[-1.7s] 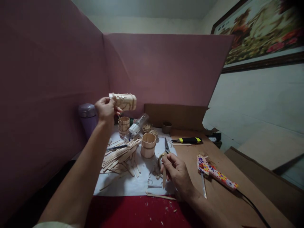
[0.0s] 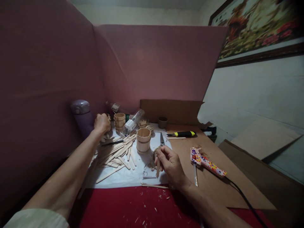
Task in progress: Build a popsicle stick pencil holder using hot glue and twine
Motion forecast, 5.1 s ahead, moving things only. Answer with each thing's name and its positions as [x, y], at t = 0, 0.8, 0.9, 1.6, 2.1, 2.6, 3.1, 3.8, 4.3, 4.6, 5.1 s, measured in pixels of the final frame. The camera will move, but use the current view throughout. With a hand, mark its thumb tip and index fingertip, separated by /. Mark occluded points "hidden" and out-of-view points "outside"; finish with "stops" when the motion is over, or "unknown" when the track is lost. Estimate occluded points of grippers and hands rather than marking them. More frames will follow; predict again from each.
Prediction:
gold-handled scissors: [161, 148] [161, 148] [161, 148] [161, 148] [162, 150] [163, 148] [165, 143] [149, 161] stops
popsicle stick: [158, 167] [157, 159] [157, 159] [156, 151] [140, 151] [143, 155] [136, 150] [133, 152] [134, 154] stops
left hand: [110, 119]/[107, 119] [148, 142]/[150, 142] [151, 149]/[152, 151] [154, 154]/[150, 157] [141, 139]/[138, 143] [146, 148]/[145, 148] [138, 142]/[138, 144] [137, 142]/[133, 146] [138, 144]/[135, 148] [139, 143]/[136, 149] [140, 144]/[136, 151]
right hand: [155, 149]/[157, 158] [158, 146]/[158, 152] [159, 145]/[159, 151] [161, 147]/[163, 150] [160, 155]/[165, 154] unknown

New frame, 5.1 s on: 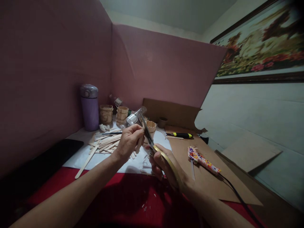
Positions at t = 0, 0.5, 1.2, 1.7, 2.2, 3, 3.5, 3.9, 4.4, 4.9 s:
gold-handled scissors: [153, 147] [153, 148] [155, 148] [153, 149] [152, 149] [152, 149] [151, 150] [165, 143] [172, 140] [170, 141]
popsicle stick: [141, 138] [142, 137] [146, 136] [144, 135] [145, 136] [144, 136] [142, 135] [136, 130] hidden hidden
left hand: [147, 129]/[142, 136] [147, 128]/[142, 135] [151, 131]/[145, 138] [149, 132]/[143, 139] [149, 132]/[144, 139] [149, 134]/[142, 140] [147, 135]/[142, 141] [137, 126]/[133, 134] [136, 128]/[136, 128] unknown
right hand: [157, 151]/[148, 151] [150, 153]/[146, 152] [153, 149]/[148, 149] [143, 157]/[145, 151] [143, 156]/[145, 152] [141, 156]/[147, 154] [140, 157]/[148, 156] [157, 141]/[159, 146] [165, 136]/[165, 145] [163, 137]/[163, 146]

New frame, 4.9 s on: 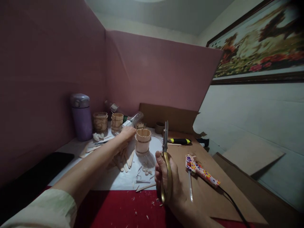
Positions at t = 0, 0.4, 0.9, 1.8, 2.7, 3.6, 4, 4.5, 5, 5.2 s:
gold-handled scissors: [165, 153] [164, 153] [161, 154] [166, 152] [155, 160] [147, 164] stops
small cut piece of wood: hidden hidden [139, 143] [149, 165] [138, 149] [125, 139] [127, 139] [127, 140] [132, 142] [131, 142]
right hand: [156, 150]/[158, 158] [155, 151]/[156, 157] [149, 159]/[154, 154] [151, 158]/[159, 151] [147, 159]/[144, 158] [147, 169]/[139, 168] [147, 170]/[140, 169] [150, 164]/[141, 165] stops

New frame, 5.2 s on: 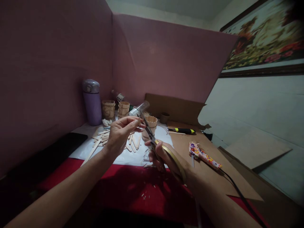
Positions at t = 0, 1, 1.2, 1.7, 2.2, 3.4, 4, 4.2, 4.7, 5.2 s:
gold-handled scissors: [155, 142] [157, 141] [156, 141] [155, 141] [162, 138] [153, 147] [153, 145] stops
small cut piece of wood: [140, 121] [149, 136] [141, 126] [145, 128] [142, 128] [138, 121] [142, 126] stops
left hand: [142, 120]/[143, 121] [150, 136]/[148, 141] [145, 125]/[141, 129] [149, 127]/[145, 131] [148, 129]/[142, 133] [141, 122]/[138, 128] [144, 126]/[141, 133] [143, 127]/[140, 133] [144, 126]/[141, 133] [146, 127]/[142, 133]
right hand: [158, 140]/[146, 145] [161, 137]/[147, 144] [161, 138]/[146, 144] [160, 139]/[145, 145] [166, 135]/[152, 138] [152, 146]/[143, 150] [151, 147]/[145, 150] [152, 146]/[144, 148] [154, 146]/[143, 147] [150, 147]/[145, 150]

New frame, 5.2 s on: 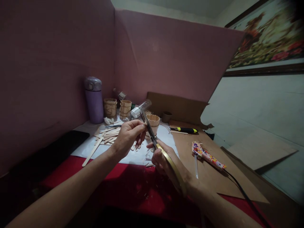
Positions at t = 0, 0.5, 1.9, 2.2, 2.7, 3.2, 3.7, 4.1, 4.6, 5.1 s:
gold-handled scissors: [156, 144] [156, 145] [155, 145] [159, 142] [175, 138] [179, 136] [178, 135] [169, 137] [172, 136] [174, 136]
small cut piece of wood: [146, 125] [145, 125] [146, 126] [148, 127] [157, 145] [160, 164] [158, 155] [153, 140] [155, 139] [156, 142]
left hand: [149, 125]/[145, 132] [148, 126]/[144, 133] [149, 126]/[145, 135] [151, 126]/[148, 134] [160, 148]/[155, 155] [161, 166]/[160, 165] [158, 160]/[156, 158] [156, 138]/[152, 135] [159, 137]/[155, 139] [160, 141]/[154, 146]
right hand: [154, 147]/[148, 149] [153, 148]/[150, 153] [148, 149]/[151, 155] [152, 144]/[153, 150] [160, 141]/[164, 135] [166, 139]/[171, 134] [165, 137]/[169, 134] [156, 142]/[161, 135] [156, 141]/[163, 135] [159, 141]/[165, 135]

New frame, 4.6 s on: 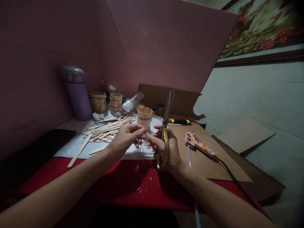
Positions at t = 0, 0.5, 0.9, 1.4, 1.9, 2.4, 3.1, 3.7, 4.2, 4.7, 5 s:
gold-handled scissors: [164, 129] [166, 128] [166, 128] [165, 128] [153, 135] [149, 136] [148, 136] [148, 137] stops
small cut piece of wood: [147, 132] [148, 135] [149, 136] [149, 136] [142, 125] [136, 118] stops
left hand: [150, 130]/[147, 133] [152, 135]/[146, 139] [152, 138]/[146, 142] [153, 139]/[147, 141] [145, 125]/[139, 130] [138, 118]/[135, 123] [138, 118]/[132, 125] [137, 118]/[133, 122] [140, 118]/[135, 125] stops
right hand: [148, 135]/[156, 128] [150, 135]/[157, 127] [151, 135]/[158, 127] [150, 136]/[157, 127] [151, 135]/[142, 136] [150, 139]/[139, 140] [148, 139]/[139, 139] [145, 141]/[140, 141] [140, 143]/[139, 140] [140, 144]/[139, 142] [140, 143]/[140, 144]

